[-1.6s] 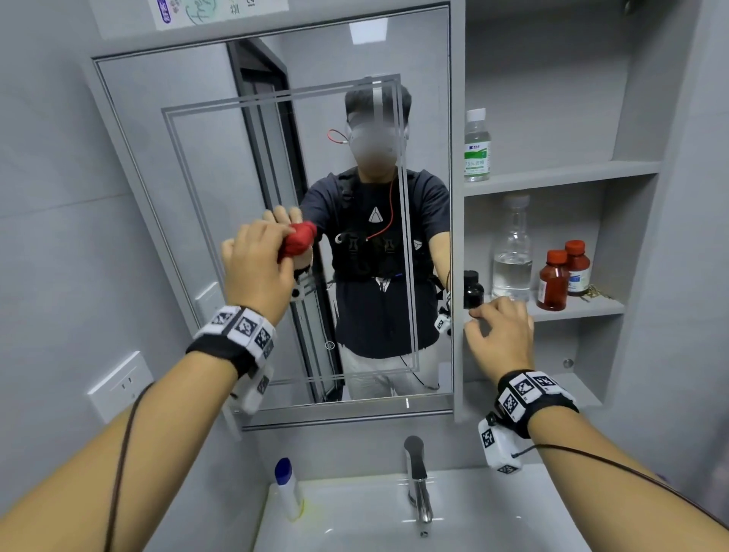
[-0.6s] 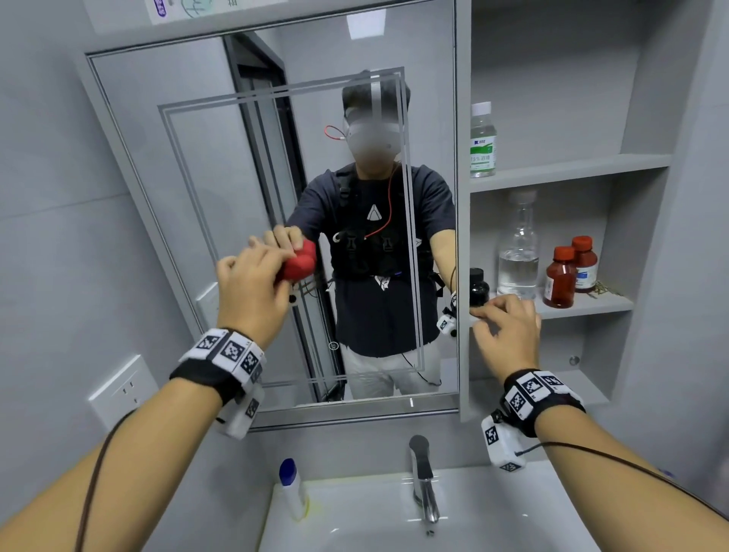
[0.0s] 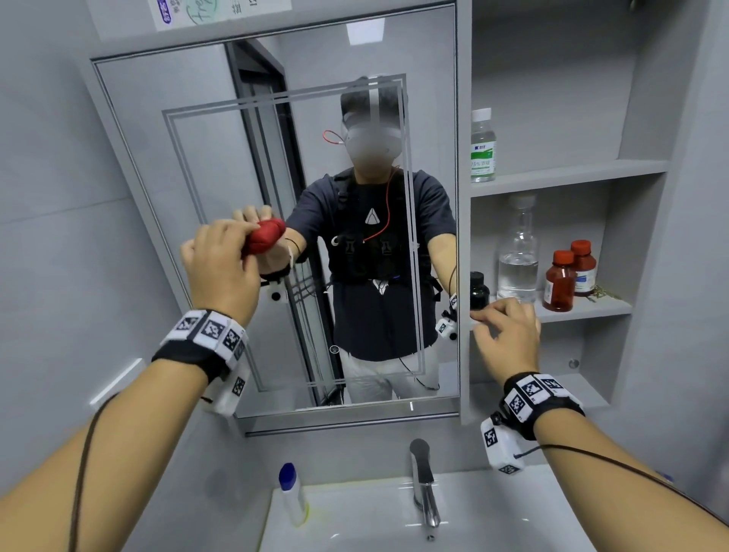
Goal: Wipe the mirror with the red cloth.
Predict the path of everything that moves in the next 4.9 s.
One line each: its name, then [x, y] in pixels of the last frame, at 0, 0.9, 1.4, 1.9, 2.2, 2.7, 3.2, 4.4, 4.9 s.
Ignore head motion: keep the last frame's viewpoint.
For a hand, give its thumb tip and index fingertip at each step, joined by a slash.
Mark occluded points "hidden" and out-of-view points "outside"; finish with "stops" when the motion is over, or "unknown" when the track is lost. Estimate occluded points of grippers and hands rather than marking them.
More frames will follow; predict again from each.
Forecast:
red cloth: [259, 238] [253, 268] [249, 283] [228, 261] [235, 274] [231, 288] [210, 275] [223, 324] [218, 314]
left hand: [245, 263]/[253, 235] [241, 290]/[247, 264] [238, 304]/[245, 279] [217, 284]/[225, 259] [224, 299]/[227, 272] [219, 311]/[225, 287] [198, 296]/[202, 271] [211, 344]/[213, 322] [206, 335]/[209, 312]

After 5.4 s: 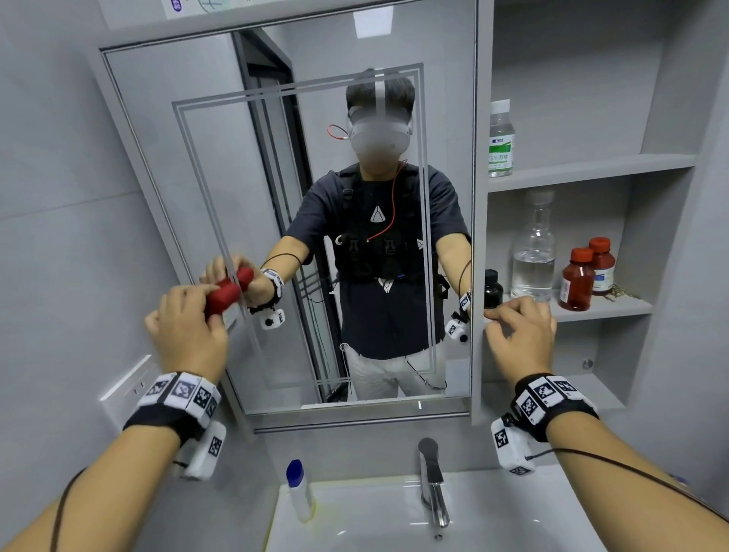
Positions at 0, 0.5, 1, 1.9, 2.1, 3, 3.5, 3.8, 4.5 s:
red cloth: [221, 297] [223, 279] [240, 296] [265, 320] [248, 278] [263, 272] [286, 305] [270, 268] [289, 295]
left hand: [211, 322]/[215, 300] [211, 304]/[215, 279] [229, 324]/[235, 300] [249, 344]/[256, 325] [236, 306]/[242, 281] [251, 300]/[256, 274] [272, 330]/[278, 306] [259, 295]/[264, 269] [280, 316]/[285, 292]

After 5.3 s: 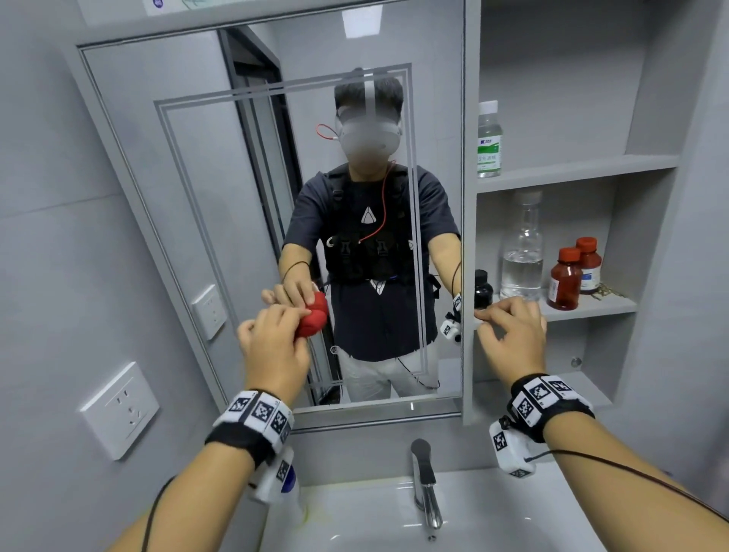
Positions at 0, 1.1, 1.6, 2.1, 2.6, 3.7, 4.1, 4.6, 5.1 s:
red cloth: [310, 320] [334, 308] [356, 313] [353, 288] [351, 272] [388, 307] [397, 291] [404, 284] [430, 316]
left hand: [297, 343]/[306, 321] [319, 333]/[332, 307] [338, 332]/[353, 311] [333, 310]/[348, 287] [334, 296]/[345, 271] [372, 324]/[384, 303] [380, 309]/[392, 286] [389, 301]/[398, 278] [415, 328]/[424, 307]

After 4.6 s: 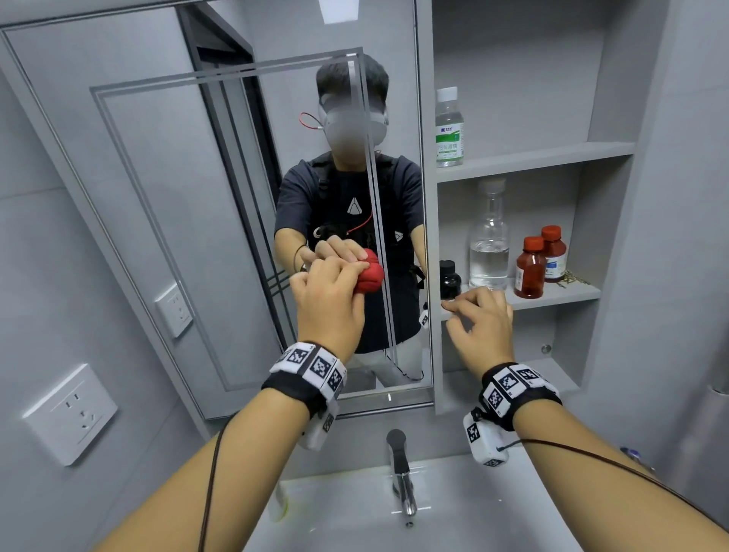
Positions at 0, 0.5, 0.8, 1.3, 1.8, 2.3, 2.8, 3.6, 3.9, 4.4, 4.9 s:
red cloth: [368, 275] [396, 307] [400, 271] [412, 309] [422, 311] [422, 284] [422, 343] [387, 404] [358, 412] [406, 323] [409, 334]
left hand: [353, 293]/[362, 270] [381, 320]/[390, 298] [383, 291]/[390, 264] [396, 329]/[403, 306] [404, 321]/[414, 307] [405, 297]/[413, 277] [416, 354]/[421, 332] [373, 413]/[376, 374] [341, 417]/[344, 387] [176, 314]/[151, 297] [146, 320]/[150, 314]
right hand: [452, 313]/[442, 307] [453, 314]/[443, 307] [452, 315]/[443, 307] [453, 315]/[444, 308] [453, 318]/[444, 307] [456, 320]/[443, 306] [458, 329]/[445, 309] [389, 421]/[389, 402] [357, 424]/[366, 413] [422, 341]/[415, 324] [417, 347]/[414, 337]

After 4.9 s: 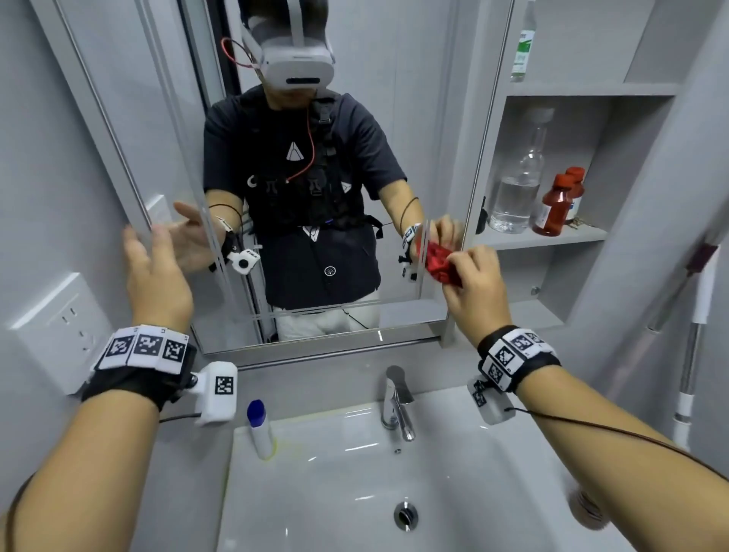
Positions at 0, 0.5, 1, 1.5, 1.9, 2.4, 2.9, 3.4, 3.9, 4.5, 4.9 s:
red cloth: [442, 264] [443, 256] [427, 278] [417, 277] [407, 270] [391, 240] [384, 270] [374, 283] [372, 256] [360, 291] [348, 291]
left hand: [153, 227]/[140, 227] [158, 241]/[149, 240] [152, 242]/[144, 241] [155, 246]/[152, 245] [155, 247]/[153, 245] [153, 250]/[168, 245] [153, 260]/[165, 253] [162, 276]/[180, 272] [160, 281]/[159, 273] stops
right hand: [449, 278]/[449, 267] [447, 270]/[446, 255] [432, 288]/[431, 273] [421, 284]/[420, 274] [414, 279]/[411, 268] [399, 254]/[395, 236] [389, 278]/[387, 264] [380, 291]/[379, 283] [378, 267]/[376, 254] [368, 300]/[364, 290] [353, 297]/[351, 288]

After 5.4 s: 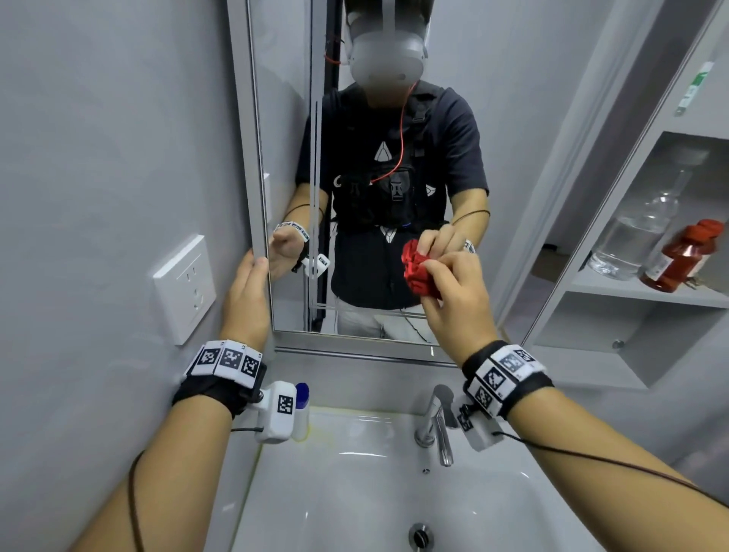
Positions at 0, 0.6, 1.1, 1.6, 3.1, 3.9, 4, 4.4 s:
red cloth: [420, 273] [396, 306] [389, 263] [373, 309] [345, 275] [332, 299] [333, 263] [326, 261]
left hand: [261, 261]/[258, 248] [258, 260]/[251, 248] [256, 261]/[252, 249] [255, 263]/[251, 250] [257, 262]/[251, 251] [253, 296]/[257, 286] [252, 298]/[260, 290] [247, 307]/[260, 295]
right hand: [427, 282]/[424, 271] [406, 313]/[402, 307] [397, 270]/[394, 260] [383, 313]/[379, 307] [359, 281]/[352, 272] [342, 307]/[338, 298] [343, 273]/[339, 259] [334, 266]/[332, 255]

